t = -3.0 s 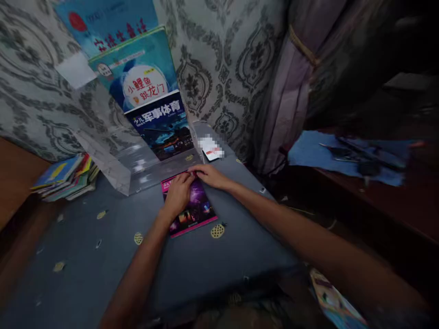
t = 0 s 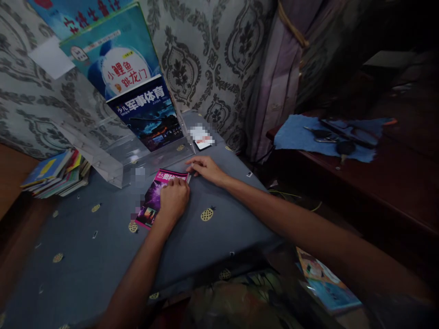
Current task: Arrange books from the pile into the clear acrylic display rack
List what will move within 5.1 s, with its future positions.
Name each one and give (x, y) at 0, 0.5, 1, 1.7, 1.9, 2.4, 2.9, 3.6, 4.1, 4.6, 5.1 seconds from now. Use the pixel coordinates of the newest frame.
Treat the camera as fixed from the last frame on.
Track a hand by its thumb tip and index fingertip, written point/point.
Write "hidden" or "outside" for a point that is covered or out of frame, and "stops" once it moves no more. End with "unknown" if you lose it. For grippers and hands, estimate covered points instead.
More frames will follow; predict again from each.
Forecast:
magenta and purple book: (163, 199) (163, 200) (163, 200) (162, 203) (161, 203) (169, 198) (169, 198) (171, 193) stops
left hand: (184, 183)/(181, 185) (186, 183)/(181, 185) (186, 184)/(182, 185) (170, 192)/(171, 183) (171, 193)/(171, 184) (177, 192)/(173, 182) (176, 230)/(178, 198) (186, 216)/(185, 197) (185, 214)/(184, 201) (181, 212)/(184, 201) (184, 216)/(183, 202)
right hand: (191, 166)/(184, 165) (191, 166)/(182, 166) (190, 170)/(182, 168) (188, 178)/(184, 180) (186, 178)/(181, 178) (178, 174)/(174, 174) (179, 175)/(173, 175) (183, 172)/(176, 169) (184, 180)/(178, 175) (185, 192)/(180, 187) (191, 211)/(178, 187)

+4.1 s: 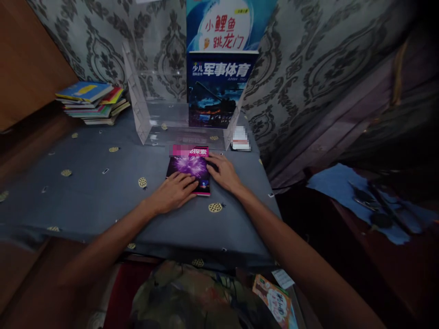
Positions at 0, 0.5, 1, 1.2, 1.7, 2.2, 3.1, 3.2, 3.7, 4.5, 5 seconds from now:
magenta and purple book: (188, 170) (187, 169) (188, 170) (188, 170) (188, 169) (187, 170) (189, 171) (189, 173) (191, 171) (191, 169) (198, 145)
left hand: (197, 195)/(199, 183) (195, 191)/(199, 183) (195, 196)/(198, 183) (196, 196)/(200, 185) (200, 196)/(205, 188) (206, 162)/(210, 154) (179, 160)/(178, 151) (179, 160)/(178, 152) (175, 150)/(171, 144) (175, 147)/(177, 145) (177, 126)/(179, 121)
right hand: (207, 166)/(202, 158) (205, 177)/(200, 170) (201, 196)/(199, 169) (201, 196)/(199, 168) (202, 195)/(200, 165) (200, 197)/(203, 161) (198, 172)/(201, 153) (197, 167)/(202, 151) (199, 163)/(202, 149) (206, 154)/(207, 142) (218, 130)/(215, 126)

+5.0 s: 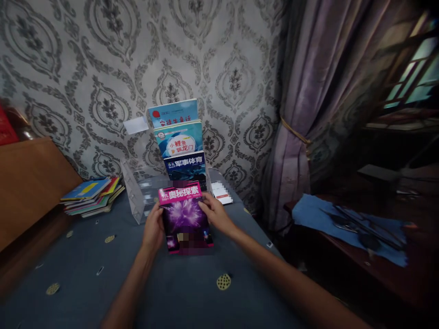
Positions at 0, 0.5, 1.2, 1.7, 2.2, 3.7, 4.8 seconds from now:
magenta and purple book: (185, 218) (187, 213) (189, 191) (186, 175) stops
left hand: (166, 207)/(167, 201) (170, 213)/(173, 206) (171, 195)/(174, 189) (167, 176)/(166, 167) unknown
right hand: (197, 202)/(195, 198) (207, 211)/(202, 208) (209, 190)/(205, 188) (207, 169)/(203, 166) (204, 170)/(200, 169) (204, 174)/(201, 171) (206, 174)/(203, 168)

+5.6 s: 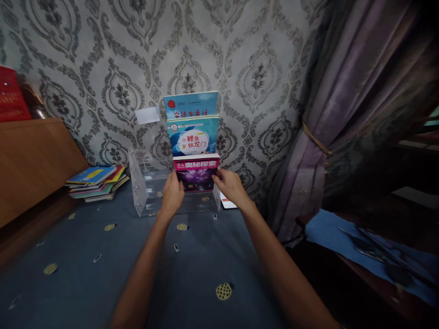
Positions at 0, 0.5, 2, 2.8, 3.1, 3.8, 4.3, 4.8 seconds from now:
blue book with yellow heart: (92, 175) (92, 175) (85, 175) (92, 178) (96, 197) (104, 239) (115, 245) (155, 273)
left hand: (178, 182)/(181, 171) (179, 183)/(181, 170) (104, 183)/(104, 177) (97, 192)/(99, 189) (98, 214)/(102, 200) (117, 247)/(121, 237) (110, 230)/(106, 224) (146, 243)/(138, 243)

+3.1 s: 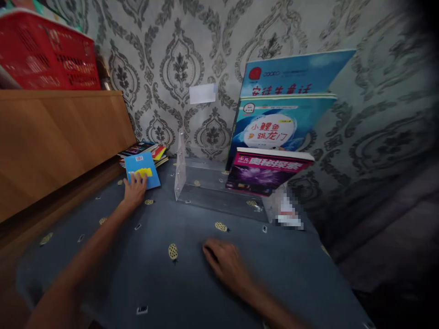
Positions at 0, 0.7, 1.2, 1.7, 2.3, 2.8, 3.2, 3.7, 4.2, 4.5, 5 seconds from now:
blue book with yellow heart: (142, 172) (149, 219) (154, 224) (208, 288) (261, 306) (259, 303) (257, 299) (258, 299) (258, 305) (266, 310) (266, 310)
left hand: (140, 187)/(144, 175) (154, 224)/(157, 215) (148, 205)/(145, 198) (182, 231)/(173, 226) (205, 239)/(205, 233) (205, 239)/(208, 230) (205, 240)/(208, 230) (205, 239)/(208, 230) (204, 241)/(206, 239) stops
right hand: (204, 247)/(203, 254) (204, 248)/(203, 254) (213, 246)/(213, 253) (218, 264)/(212, 262) (211, 275)/(205, 262) (209, 276)/(205, 257) (228, 272)/(226, 248) (246, 271)/(244, 248) (248, 267)/(237, 249) (210, 287)/(200, 270) (210, 319)/(196, 301)

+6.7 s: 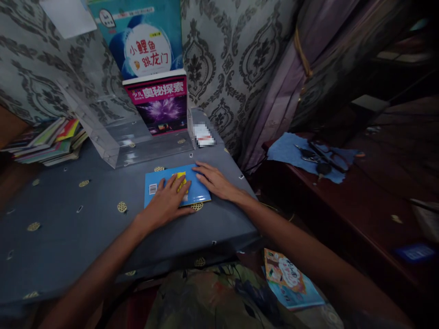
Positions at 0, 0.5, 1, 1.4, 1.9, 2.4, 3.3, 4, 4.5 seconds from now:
blue book with yellow heart: (177, 187) (172, 186) (171, 160) (169, 180) (171, 186) (172, 189) stops
left hand: (194, 207)/(191, 183) (184, 197)/(185, 189) (147, 161)/(152, 168) (147, 164)/(151, 169) (153, 175)/(154, 172) (158, 172)/(161, 165) (172, 168)/(179, 161) (174, 168)/(183, 160) (176, 170)/(186, 165)
right hand: (196, 176)/(190, 169) (198, 168)/(190, 167) (186, 166)/(188, 143) (177, 170)/(174, 169) (179, 172)/(180, 171) (185, 165)/(179, 161) (190, 162)/(182, 156) stops

